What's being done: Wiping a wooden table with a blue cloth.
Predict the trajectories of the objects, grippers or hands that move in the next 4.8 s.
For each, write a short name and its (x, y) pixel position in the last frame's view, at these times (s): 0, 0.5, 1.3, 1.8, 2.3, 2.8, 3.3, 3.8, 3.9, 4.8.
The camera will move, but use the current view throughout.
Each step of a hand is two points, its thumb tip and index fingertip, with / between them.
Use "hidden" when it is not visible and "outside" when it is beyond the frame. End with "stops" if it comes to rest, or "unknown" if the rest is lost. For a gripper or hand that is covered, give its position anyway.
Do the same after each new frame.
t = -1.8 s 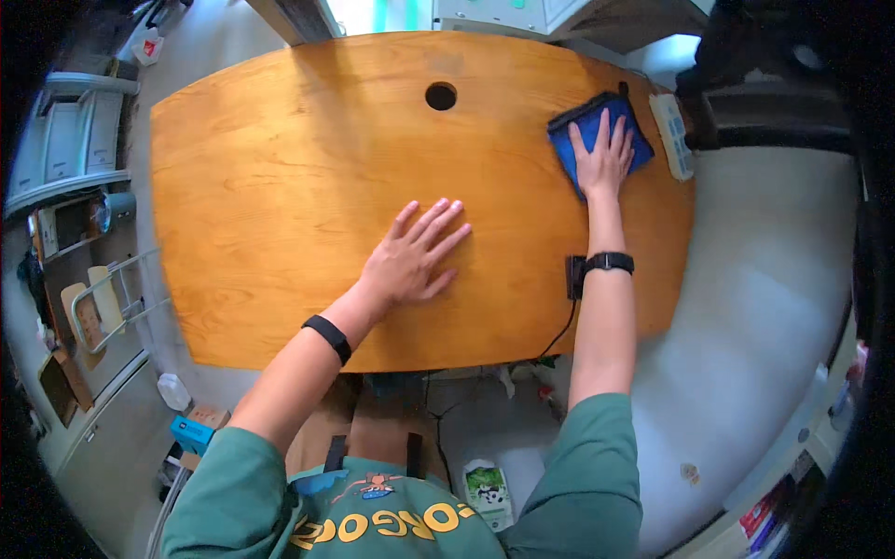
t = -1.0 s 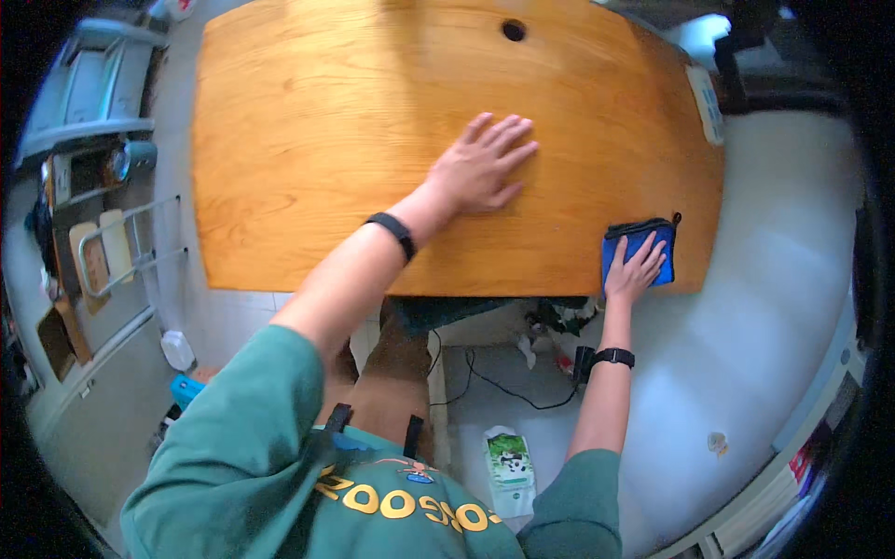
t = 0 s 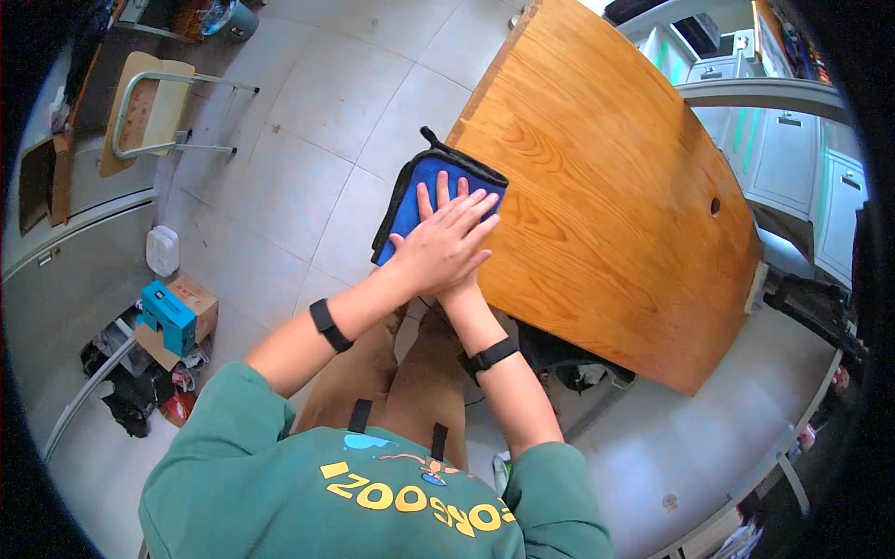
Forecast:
blue cloth with black trim: (438, 210) (446, 199) (540, 38) (483, 141) (536, 36) (637, 130) (507, 234) (452, 223) (469, 232) (566, 271)
left hand: (483, 254)/(494, 212) (486, 242)/(493, 190) (567, 72)/(578, 31) (504, 184)/(520, 133) (574, 63)/(561, 13) (651, 176)/(669, 137) (513, 285)/(538, 243) (477, 258)/(480, 206) (492, 266)/(497, 215) (466, 209)/(477, 178)
right hand: (432, 229)/(444, 189) (618, 281)/(644, 271) (609, 280)/(636, 274) (609, 278)/(637, 271) (609, 279)/(636, 272) (607, 279)/(635, 271) (609, 278)/(636, 272) (609, 273)/(637, 269) (609, 272)/(637, 269) (508, 245)/(561, 219)

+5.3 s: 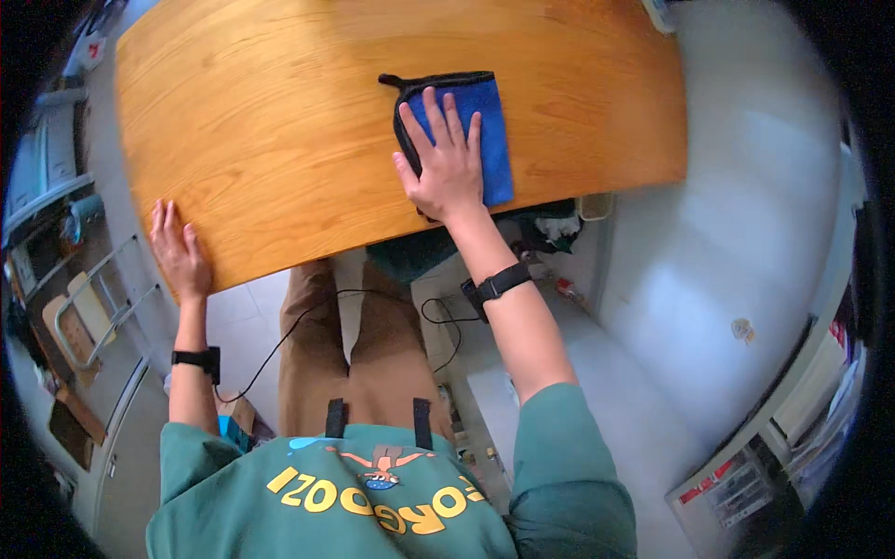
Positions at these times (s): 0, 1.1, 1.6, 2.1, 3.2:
blue cloth with black trim: (454, 143) (652, 97) (366, 75) (534, 92) (203, 253)
left hand: (184, 225)/(171, 201) (177, 235)/(160, 212) (184, 234)/(169, 210) (198, 225)/(177, 203) (225, 264)/(202, 227)
right hand: (399, 156)/(406, 104) (626, 79)/(640, 60) (322, 132)/(301, 99) (502, 94)/(502, 57) (238, 231)/(221, 224)

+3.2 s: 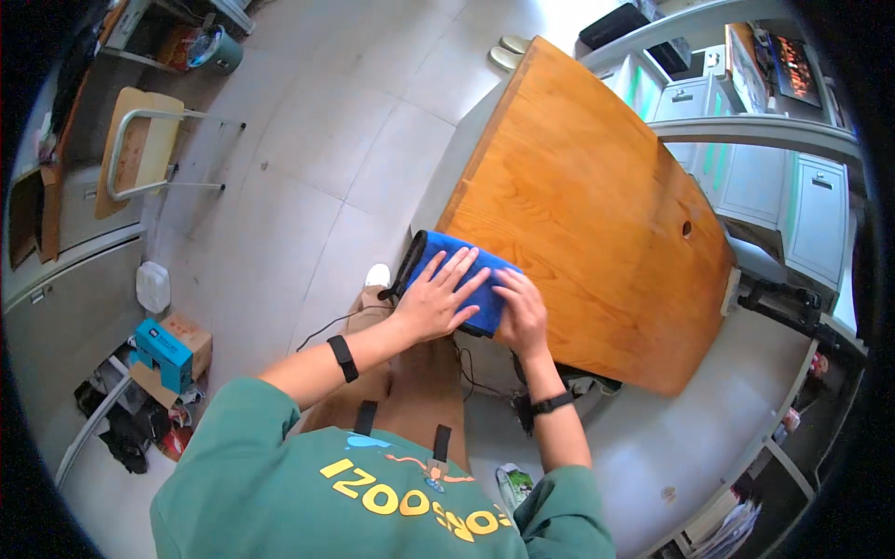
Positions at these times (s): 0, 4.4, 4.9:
blue cloth with black trim: (456, 281) (538, 93) (541, 88)
left hand: (476, 309)/(487, 271) (561, 110)/(561, 69) (560, 108)/(563, 67)

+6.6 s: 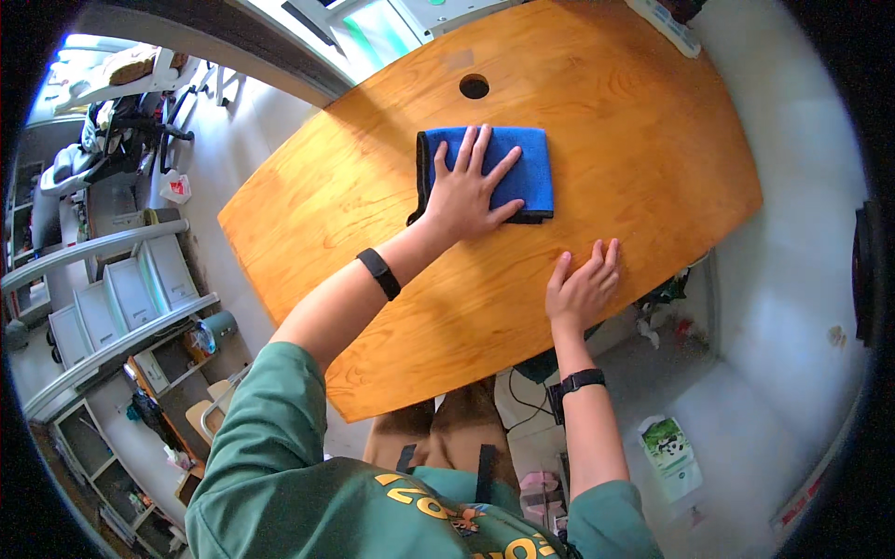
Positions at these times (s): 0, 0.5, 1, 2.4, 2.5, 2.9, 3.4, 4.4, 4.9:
blue cloth with black trim: (484, 175) (384, 212) (358, 361) (410, 359) (440, 341) (590, 265) (715, 198) (611, 83) (523, 42)
left hand: (518, 202)/(516, 146) (414, 231)/(390, 183) (386, 377)/(363, 339) (337, 377)/(328, 364) (357, 373)/(345, 356) (358, 371)/(348, 352) (342, 379)/(334, 359) (350, 382)/(339, 361) (364, 379)/(353, 358)
right hand: (569, 253)/(603, 241) (564, 252)/(598, 240) (570, 249)/(602, 239) (377, 376)/(359, 349) (406, 357)/(390, 328) (542, 271)/(549, 226) (683, 172)/(704, 145) (564, 85)/(582, 44) (471, 49)/(489, 9)

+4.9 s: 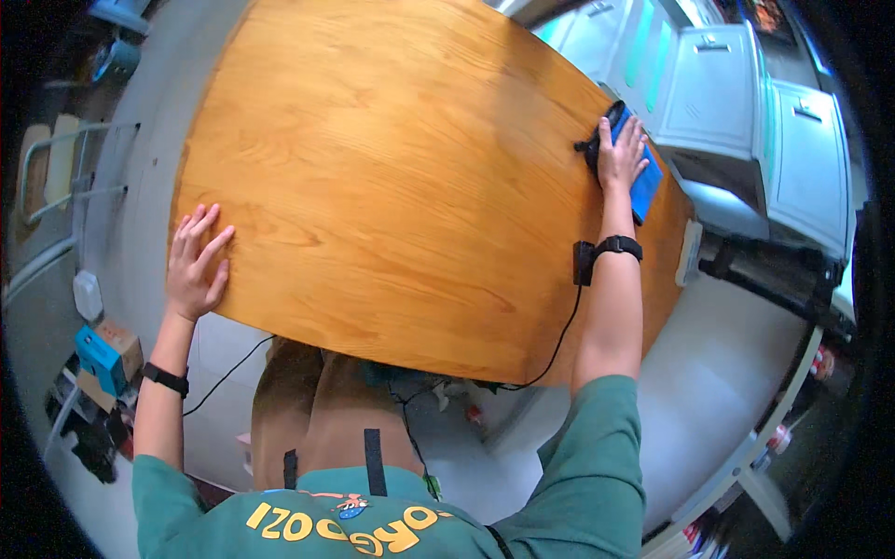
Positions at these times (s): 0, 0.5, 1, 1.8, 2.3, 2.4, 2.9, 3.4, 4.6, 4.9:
blue cloth with black trim: (626, 161) (545, 105) (290, 90) outside (282, 265) (275, 268) (289, 92) (323, 48) (264, 270) (334, 251)
left hand: (217, 258)/(227, 226) (229, 260)/(236, 227) (240, 261)/(245, 225) (262, 257)/(260, 222) (223, 287)/(218, 272) (234, 312)/(230, 296) (229, 259)/(213, 220) (227, 253)/(202, 209) (180, 237)/(170, 208) (190, 205)/(185, 195)
right hand: (602, 122)/(637, 120) (488, 83)/(538, 51) (233, 137)/(240, 67) outside (256, 321)/(241, 273) (247, 329)/(230, 286) (260, 118)/(248, 72) (290, 84)/(299, 17) (235, 309)/(225, 260) (299, 286)/(290, 231)

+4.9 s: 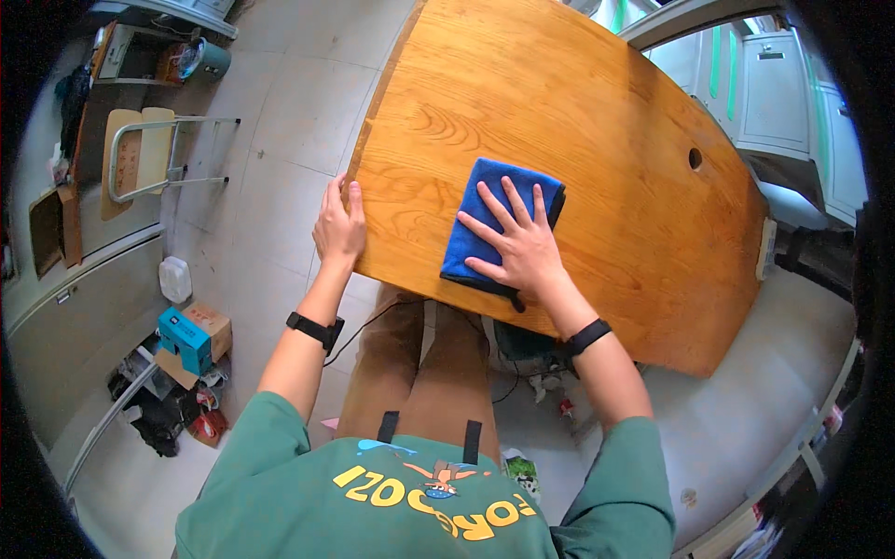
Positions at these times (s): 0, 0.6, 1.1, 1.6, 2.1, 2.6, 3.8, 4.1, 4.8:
blue cloth with black trim: (503, 228) (559, 64) (543, 129) (548, 264) (629, 96) (582, 239) (667, 153) (685, 119) (707, 257)
left hand: (355, 183)/(340, 175) (360, 188)/(344, 188) (354, 186)/(339, 186) (346, 184)/(332, 183) (348, 183)/(335, 186) (343, 181)/(330, 181) (335, 182)/(331, 183) (331, 186)/(328, 190) (330, 183)/(319, 185)
right hand: (469, 257)/(464, 209) (526, 76)/(528, 32) (510, 153)/(509, 106) (520, 295)/(510, 256) (600, 88)/(616, 55) (543, 248)/(563, 206) (647, 126)/(680, 118) (668, 92)/(695, 90) (700, 236)/(722, 235)

